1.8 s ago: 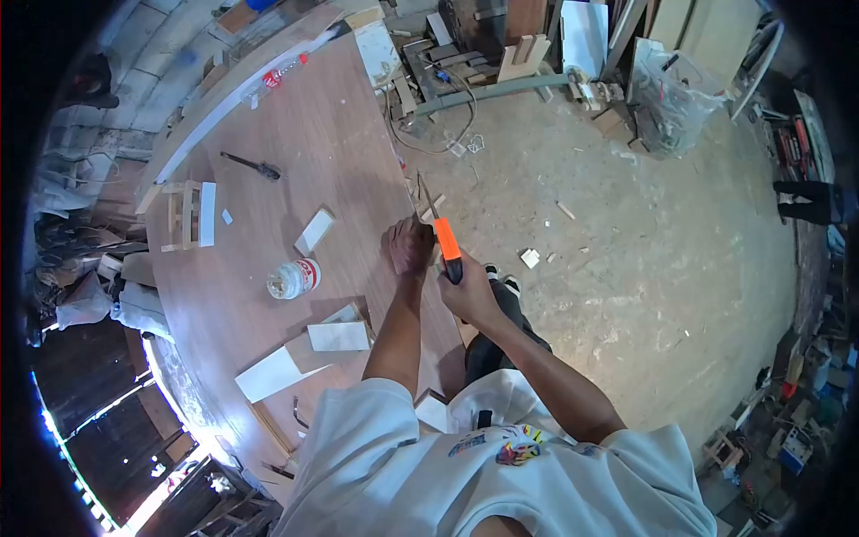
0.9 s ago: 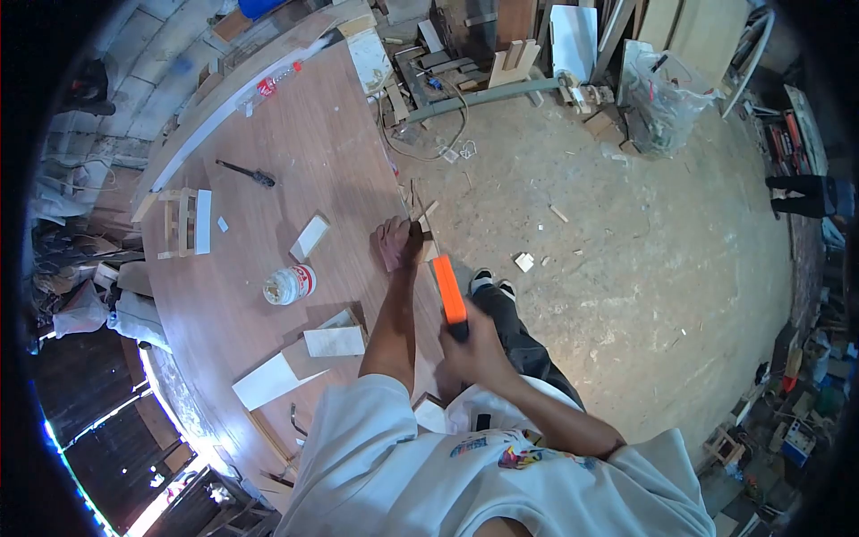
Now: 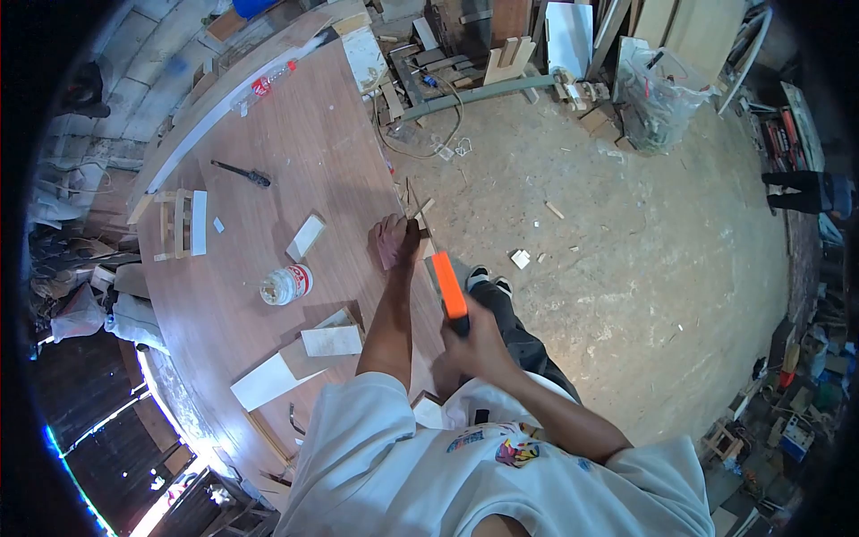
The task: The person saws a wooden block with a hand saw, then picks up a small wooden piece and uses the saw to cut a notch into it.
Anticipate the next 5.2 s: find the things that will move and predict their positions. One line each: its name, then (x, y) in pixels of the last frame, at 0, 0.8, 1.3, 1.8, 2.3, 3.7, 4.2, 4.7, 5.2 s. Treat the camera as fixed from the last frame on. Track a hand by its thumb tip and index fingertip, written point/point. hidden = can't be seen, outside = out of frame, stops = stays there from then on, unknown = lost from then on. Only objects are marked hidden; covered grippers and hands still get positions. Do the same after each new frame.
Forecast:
hand saw with orange and black handle: (440, 255) (435, 248) (425, 231) (430, 256) (437, 271) (428, 226) (442, 227) (435, 240) (419, 210)
right hand: (447, 323)/(451, 314) (443, 312)/(445, 301) (432, 302)/(430, 287) (441, 333)/(441, 318) (443, 338)/(447, 326) (432, 281)/(436, 276) (418, 180)/(425, 188) (409, 210)/(412, 212) (421, 251)/(423, 237)

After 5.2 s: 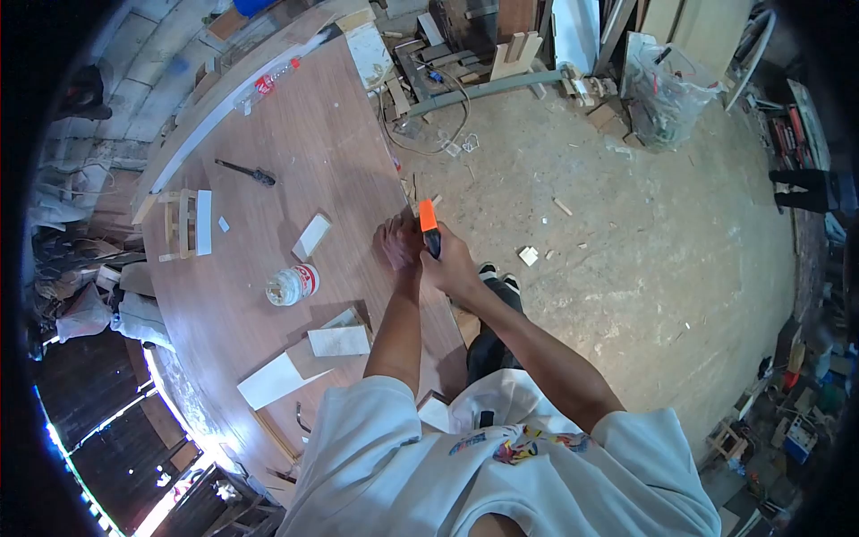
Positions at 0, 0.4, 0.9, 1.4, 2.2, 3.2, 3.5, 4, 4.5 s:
hand saw with orange and black handle: (427, 209) (430, 213) (437, 242) (443, 267) (438, 248) (449, 271) (441, 259) (449, 275) (442, 259)
right hand: (429, 251)/(431, 237) (434, 268)/(438, 258) (443, 309)/(445, 292) (449, 339)/(451, 321) (445, 318)/(447, 304) (458, 346)/(457, 324) (450, 330)/(450, 314) (458, 348)/(457, 333) (450, 333)/(449, 304)

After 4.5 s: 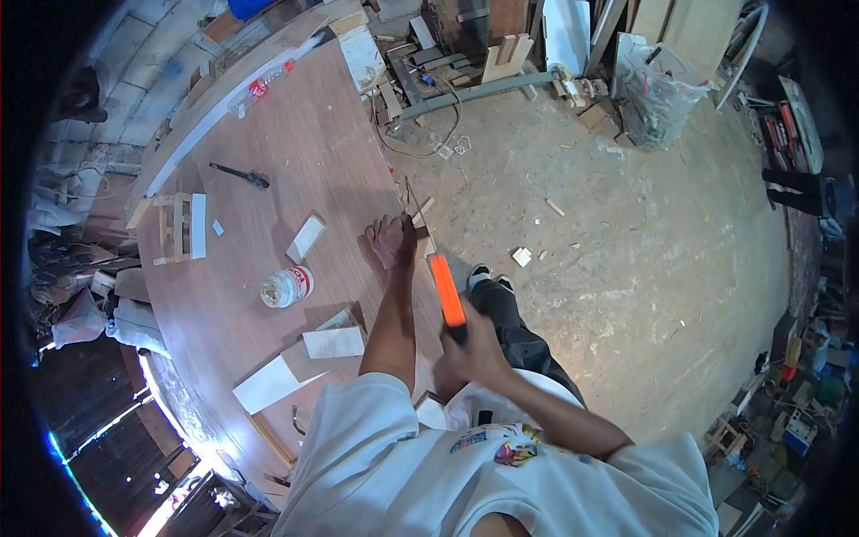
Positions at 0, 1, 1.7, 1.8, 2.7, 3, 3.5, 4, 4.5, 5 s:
hand saw with orange and black handle: (436, 256) (418, 227) (442, 230) (427, 218) (422, 228) (413, 217) (423, 226) (429, 245) (443, 268) (435, 276)
left hand: (403, 218)/(402, 226) (399, 220)/(400, 231) (406, 221)/(406, 229) (403, 220)/(402, 229) (426, 261)/(407, 232) (418, 265)/(411, 234) (424, 261)/(410, 228) stops
right hand: (445, 330)/(444, 302) (427, 289)/(425, 267) (413, 193)/(418, 198) (399, 176)/(405, 184) (403, 223)/(405, 218) (417, 256)/(418, 246) (432, 284)/(429, 272) (441, 313)/(440, 303) (455, 350)/(450, 316) (441, 356)/(442, 343)

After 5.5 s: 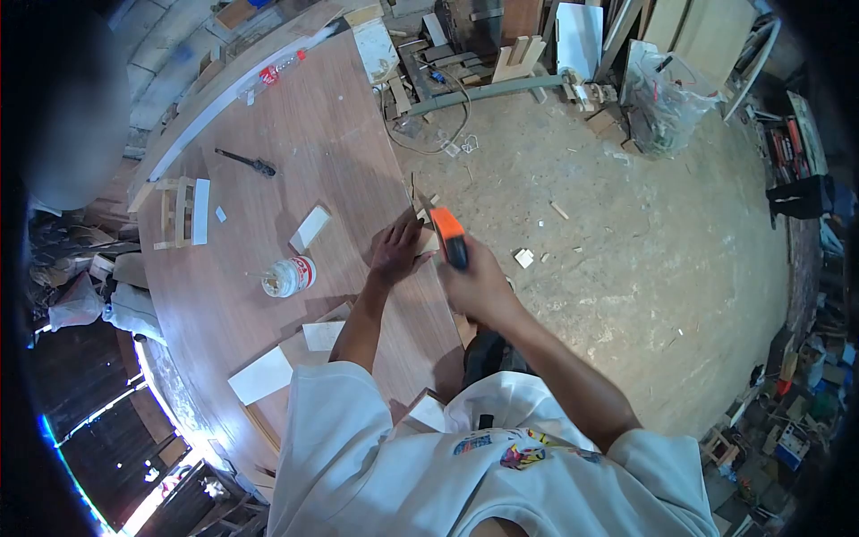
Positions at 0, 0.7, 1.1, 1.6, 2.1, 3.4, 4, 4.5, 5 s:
hand saw with orange and black handle: (440, 216) (422, 219) (426, 217) (430, 220) (439, 228) (428, 233) (435, 230) (438, 235) (439, 221)
right hand: (438, 262)/(443, 257) (395, 185)/(398, 185) (402, 185)/(404, 188) (408, 189)/(409, 194) (409, 198)/(412, 199) (410, 205)/(409, 201) (407, 202)/(407, 202) (419, 205)/(417, 203) (447, 281)/(454, 279)

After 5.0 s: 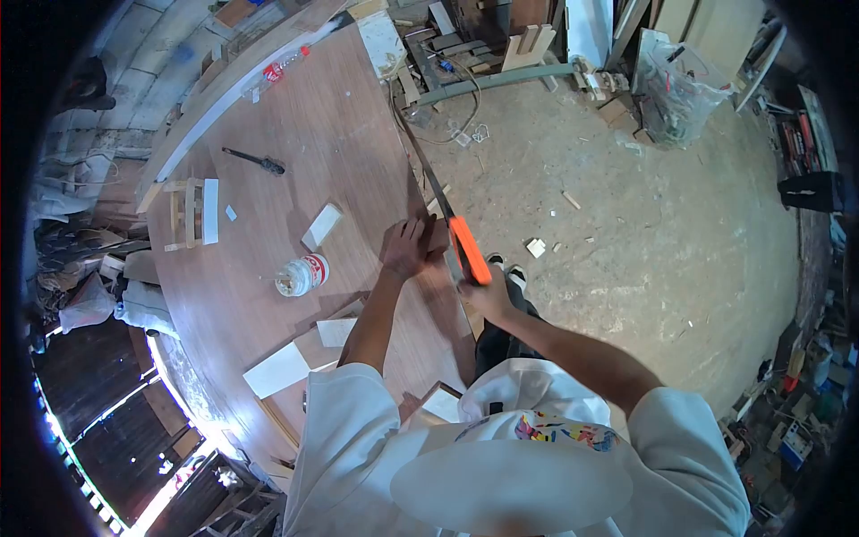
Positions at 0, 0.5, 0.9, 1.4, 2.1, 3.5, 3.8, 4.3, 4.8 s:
hand saw with orange and black handle: (451, 219) (532, 236) (621, 262) (613, 262) (506, 162) (554, 179) (551, 200) (525, 221) (557, 227)
pale rectangular wooden block: (435, 238) (436, 235) (424, 234) (448, 210) (444, 200) (518, 239) (517, 265) (508, 300) (523, 287)
left hand: (442, 250)/(428, 220) (442, 251)/(428, 214) (425, 259)/(405, 227) (453, 236)/(430, 207) (454, 228)/(415, 197) (526, 272)/(490, 230) (513, 292)/(492, 265) (487, 309)/(490, 318) (518, 311)/(491, 293)
right hand: (459, 279)/(466, 277) (538, 293)/(538, 297) (617, 310)/(615, 313) (609, 305)/(607, 310) (522, 200)/(514, 193) (570, 233)/(571, 232) (568, 265)/(562, 245) (551, 290)/(545, 260) (577, 297)/(574, 270)

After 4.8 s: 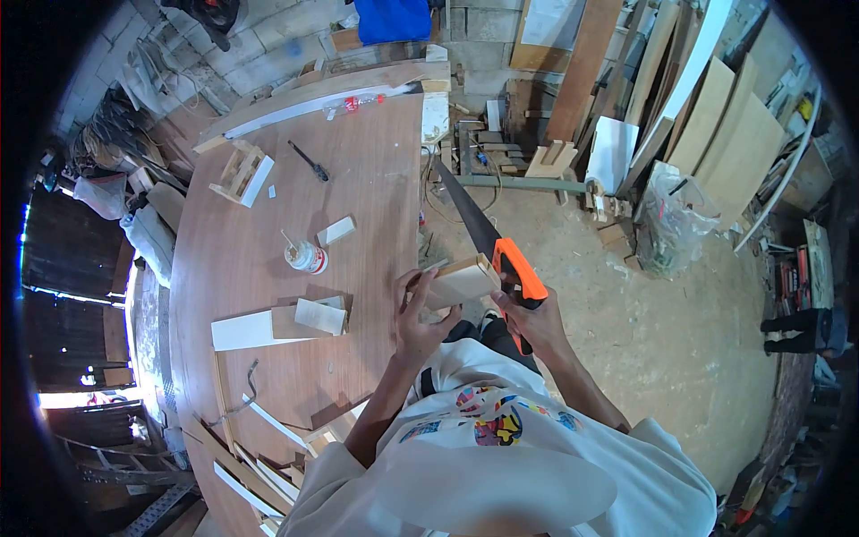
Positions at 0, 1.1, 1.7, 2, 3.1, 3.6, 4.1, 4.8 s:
hand saw with orange and black handle: (491, 243) (495, 252) (485, 259) (484, 264) (484, 264) (490, 276) (496, 281) (469, 281)
pale rectangular wooden block: (459, 282) (458, 287) (451, 292) (447, 295) (449, 294) (426, 283) (409, 278) (403, 267)
left hand: (453, 305)/(435, 272) (455, 314)/(440, 267) (444, 315)/(437, 272) (441, 318)/(435, 276) (442, 319)/(437, 275) (422, 303)/(416, 272) (403, 297)/(402, 269) (396, 230)/(413, 226)
right hand: (495, 295)/(500, 282) (495, 293)/(501, 292) (486, 304)/(496, 311) (481, 308)/(492, 312) (483, 306)/(489, 302) (489, 304)/(487, 298) (493, 312)/(496, 310) (464, 301)/(475, 299)

